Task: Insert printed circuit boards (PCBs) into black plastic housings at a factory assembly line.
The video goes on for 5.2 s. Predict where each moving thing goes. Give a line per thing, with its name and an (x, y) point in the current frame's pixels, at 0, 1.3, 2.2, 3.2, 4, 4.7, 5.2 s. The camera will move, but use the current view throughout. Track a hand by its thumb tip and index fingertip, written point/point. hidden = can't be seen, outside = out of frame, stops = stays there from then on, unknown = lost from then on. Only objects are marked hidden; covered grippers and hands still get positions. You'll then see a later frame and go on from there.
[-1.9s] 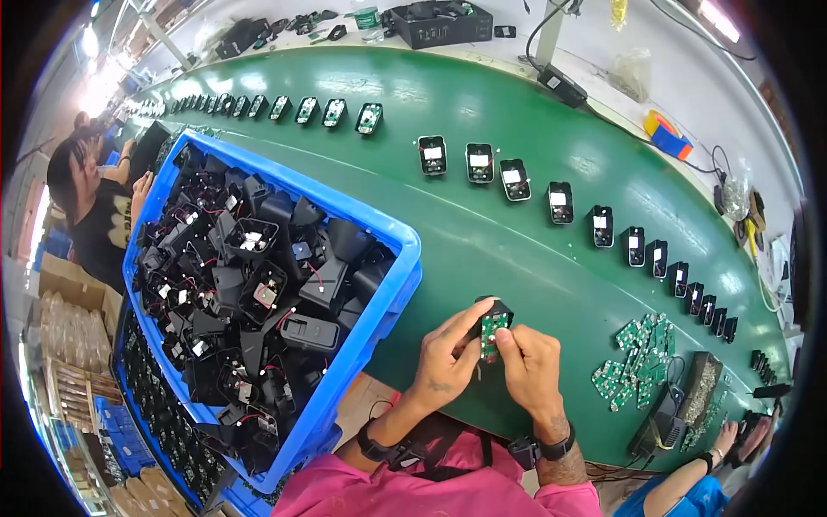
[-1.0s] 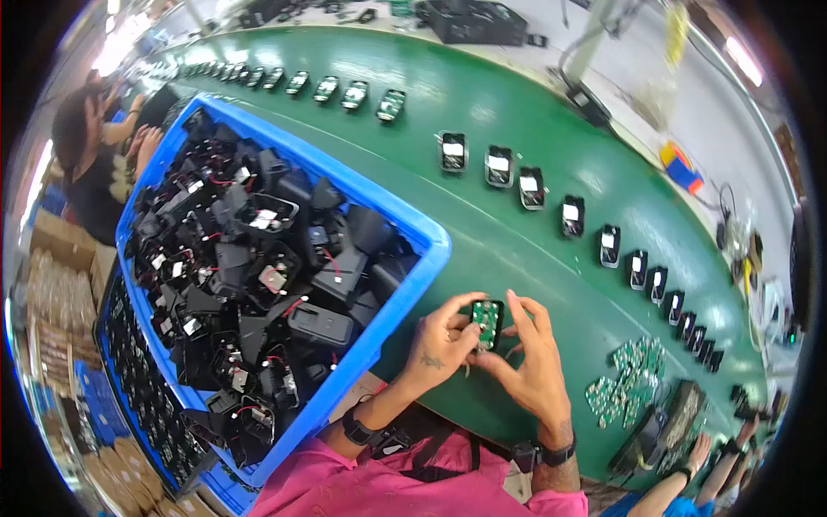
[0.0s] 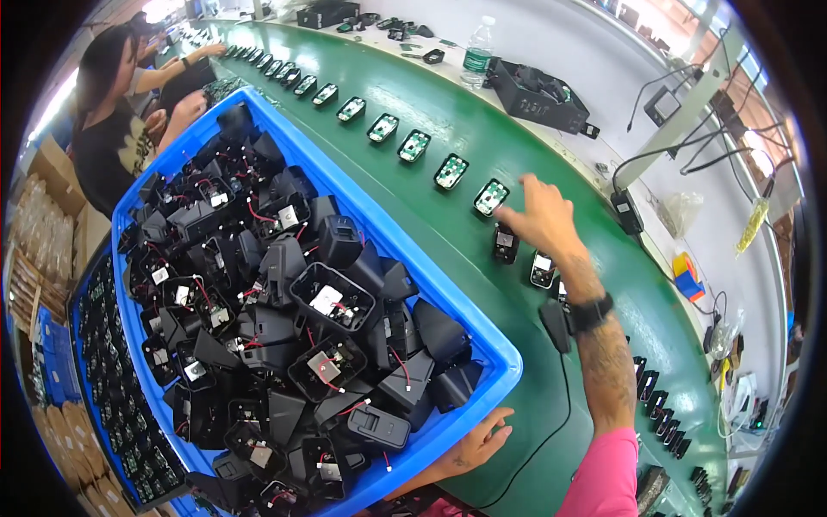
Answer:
black plastic housing: (543, 269) (543, 260) (534, 245) stops
black plastic housing: (563, 291) (563, 291) (564, 307) (496, 442) (519, 460) (514, 450) (516, 458)
green circuit board: hidden hidden hidden (525, 484) (542, 479) (522, 464) (516, 470)
left hand: (510, 432)/(512, 413) (507, 433)/(511, 415) (499, 422)/(496, 388) (510, 446)/(506, 424) (543, 478)/(532, 445) (524, 473)/(527, 435) (513, 482)/(524, 448)
right hand: (502, 224)/(528, 194) (538, 282)/(548, 243) (562, 338)/(571, 301) (491, 508)/(534, 491) (534, 494)/(539, 483) (518, 485)/(533, 474) (520, 488)/(530, 480)

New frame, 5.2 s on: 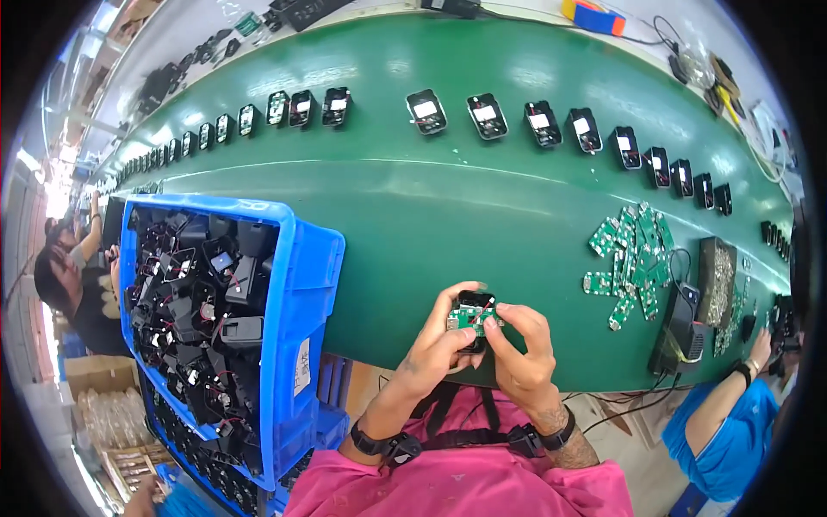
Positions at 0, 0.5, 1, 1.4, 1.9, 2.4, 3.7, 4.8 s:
black plastic housing: (474, 304) (451, 296) (447, 296) (479, 300) (447, 294) (467, 310) (479, 329) (487, 301)
green circuit board: (472, 318) (455, 312) (453, 313) (477, 319) (452, 313) (466, 331) (489, 339) (500, 315)
left hand: (472, 334)/(474, 287) (449, 325)/(448, 273) (450, 328)/(433, 271) (476, 332)/(466, 275) (448, 326)/(429, 267) (465, 345)/(456, 279) (485, 347)/(497, 299) (495, 313)/(489, 267)

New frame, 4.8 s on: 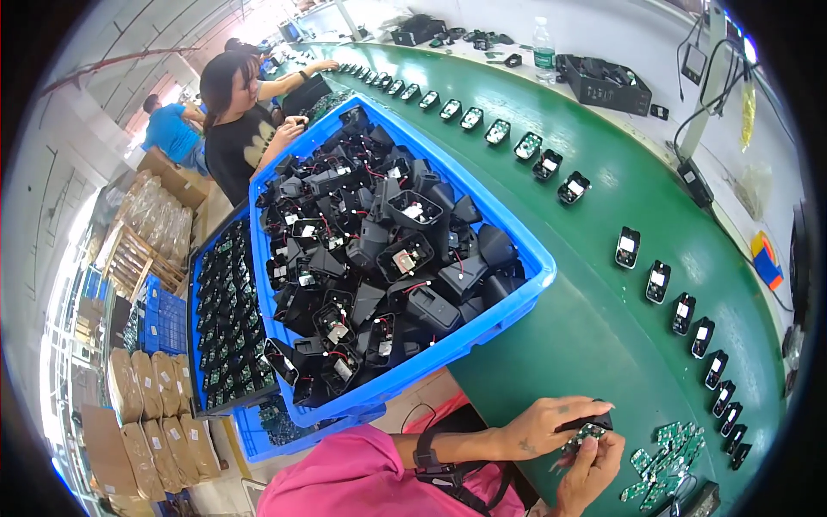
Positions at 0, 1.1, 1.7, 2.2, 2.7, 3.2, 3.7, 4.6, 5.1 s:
black plastic housing: (588, 421) (583, 413) (574, 414) (567, 380) (562, 395) (593, 200) (584, 195) stops
black plastic housing: (627, 247) (627, 247) (627, 247) (627, 247) (627, 247) (617, 244) (610, 242) (555, 406) (555, 404)
green circuit board: (585, 436) (589, 415) (580, 410) (567, 372) (563, 392) (593, 198) (583, 193) stops
left hand: (582, 432)/(606, 401) (574, 422)/(599, 395) (565, 419)/(593, 393) (552, 371)/(561, 376) (553, 393)/(564, 370) (551, 374)/(554, 360) (548, 375)/(551, 362) (533, 403)/(540, 380) (540, 405)/(547, 383)
right hand: (594, 439)/(590, 439) (590, 423)/(586, 432) (585, 415)/(597, 392) (574, 416)/(575, 393) (550, 425)/(577, 367) (586, 223)/(603, 193) (609, 269)/(614, 218) (552, 450)/(582, 432) (528, 481)/(573, 450)

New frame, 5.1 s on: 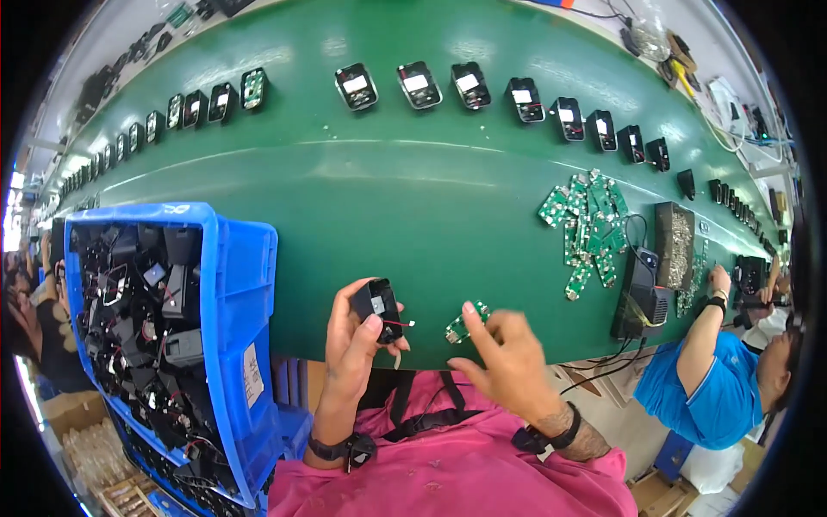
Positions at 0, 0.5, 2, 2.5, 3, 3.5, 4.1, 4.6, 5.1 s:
black plastic housing: (376, 309) (372, 313) (393, 299) (397, 297) (410, 299) (396, 302) (391, 304) (383, 306) (384, 295)
green circuit board: (465, 322) (487, 368) (413, 315) (415, 310) (418, 319) (416, 325) (413, 321) (409, 326) (409, 308)
left hand: (374, 314)/(370, 281) (399, 328)/(379, 284) (403, 328)/(389, 278) (415, 326)/(396, 272) (423, 326)/(406, 275) (411, 337)/(395, 272) (408, 334)/(391, 274) (407, 335)/(389, 272) (408, 320)/(383, 265)
right hand: (460, 368)/(465, 312) (491, 365)/(482, 358) (442, 322)/(444, 295) (454, 307)/(452, 295) (431, 323)/(424, 324) (436, 335)/(438, 333) (428, 331)/(432, 332) (427, 332)/(431, 335) (421, 317)/(422, 317)

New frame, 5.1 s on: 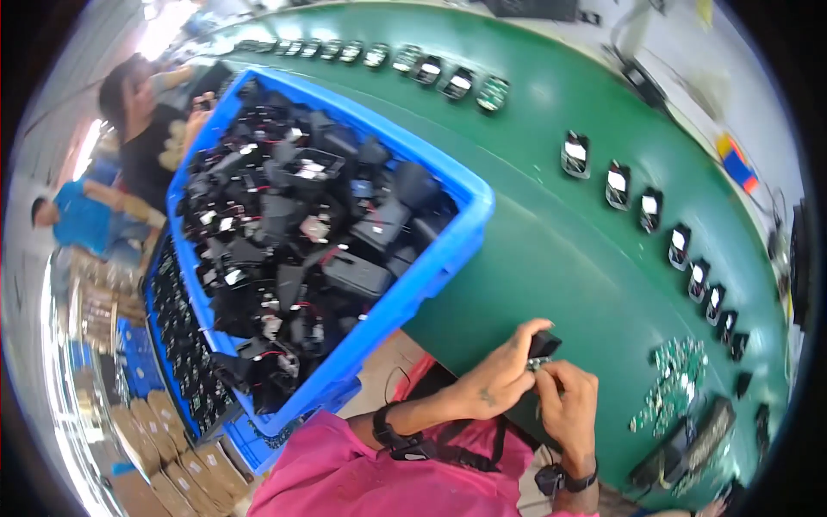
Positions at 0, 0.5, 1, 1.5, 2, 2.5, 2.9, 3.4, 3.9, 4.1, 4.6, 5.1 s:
black plastic housing: (544, 345) (542, 343) (544, 357) (568, 339) (556, 331) (554, 312) (543, 311) (562, 327) (564, 311) (560, 305) (557, 311) (569, 321)
green circuit board: (538, 363) (540, 358) (558, 365) (563, 367) (553, 350) (564, 336) (552, 327) (561, 333) (564, 312) (562, 323) (558, 350) (561, 347)
left hand: (529, 371)/(541, 318) (543, 374)/(557, 322) (544, 381)/(573, 333) (547, 366)/(568, 316) (537, 359)/(530, 303) (530, 324)/(522, 273) (520, 321)/(522, 282) (538, 340)/(548, 302) (547, 326)/(555, 290) (548, 334)/(553, 279) (550, 330)/(554, 283) (552, 347)/(565, 301)
right hand: (543, 375)/(542, 375) (563, 353)/(567, 356) (573, 361)/(574, 371) (572, 361)/(568, 376) (533, 369)/(544, 375) (555, 332)/(555, 346) (550, 318)/(557, 321) (563, 330)/(569, 298) (569, 323)/(571, 300) (567, 325)/(570, 300) (568, 335)/(571, 331) (565, 351)/(568, 349)

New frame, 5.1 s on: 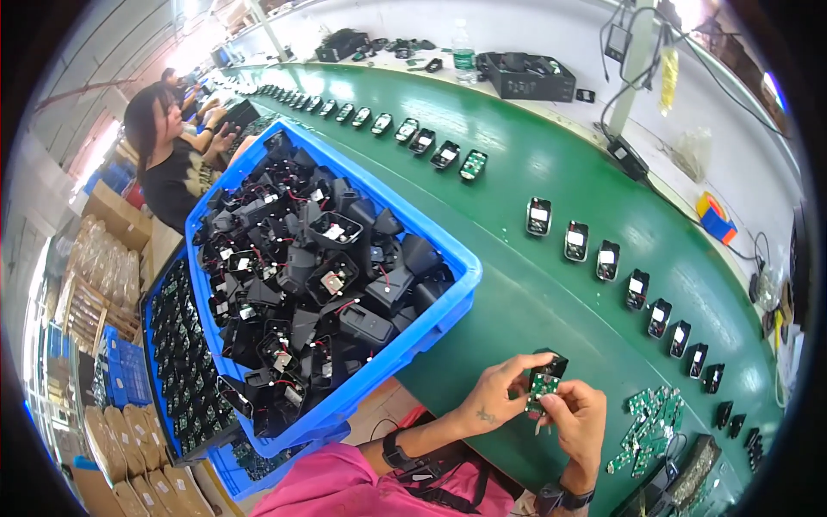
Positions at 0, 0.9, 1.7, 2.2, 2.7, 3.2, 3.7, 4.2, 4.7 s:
black plastic housing: (549, 370) (552, 373) (536, 355) (503, 182) stops
black plastic housing: (538, 216) (538, 216) (538, 216) (541, 214) (544, 213) (522, 387) (526, 396) (551, 420) (549, 410)
green circuit board: (541, 390) (549, 380) (534, 354) (503, 182) stops
green circuit board: hidden hidden hidden hidden hidden hidden (646, 399) (587, 404) (571, 404)
left hand: (535, 395)/(549, 355) (528, 387)/(540, 358) (523, 363)/(529, 334) (514, 353)/(515, 334) (514, 352)/(518, 337) (515, 404)/(524, 357) (526, 416)/(529, 373) (552, 410)/(558, 401) (548, 395)/(555, 392)
right hand: (546, 398)/(549, 396) (550, 381)/(554, 395) (540, 377)/(557, 337) (508, 210)/(518, 176) (540, 238)/(551, 203) (511, 411)/(543, 371) (632, 410)/(648, 399) (592, 421)/(599, 411) (575, 421)/(581, 412)

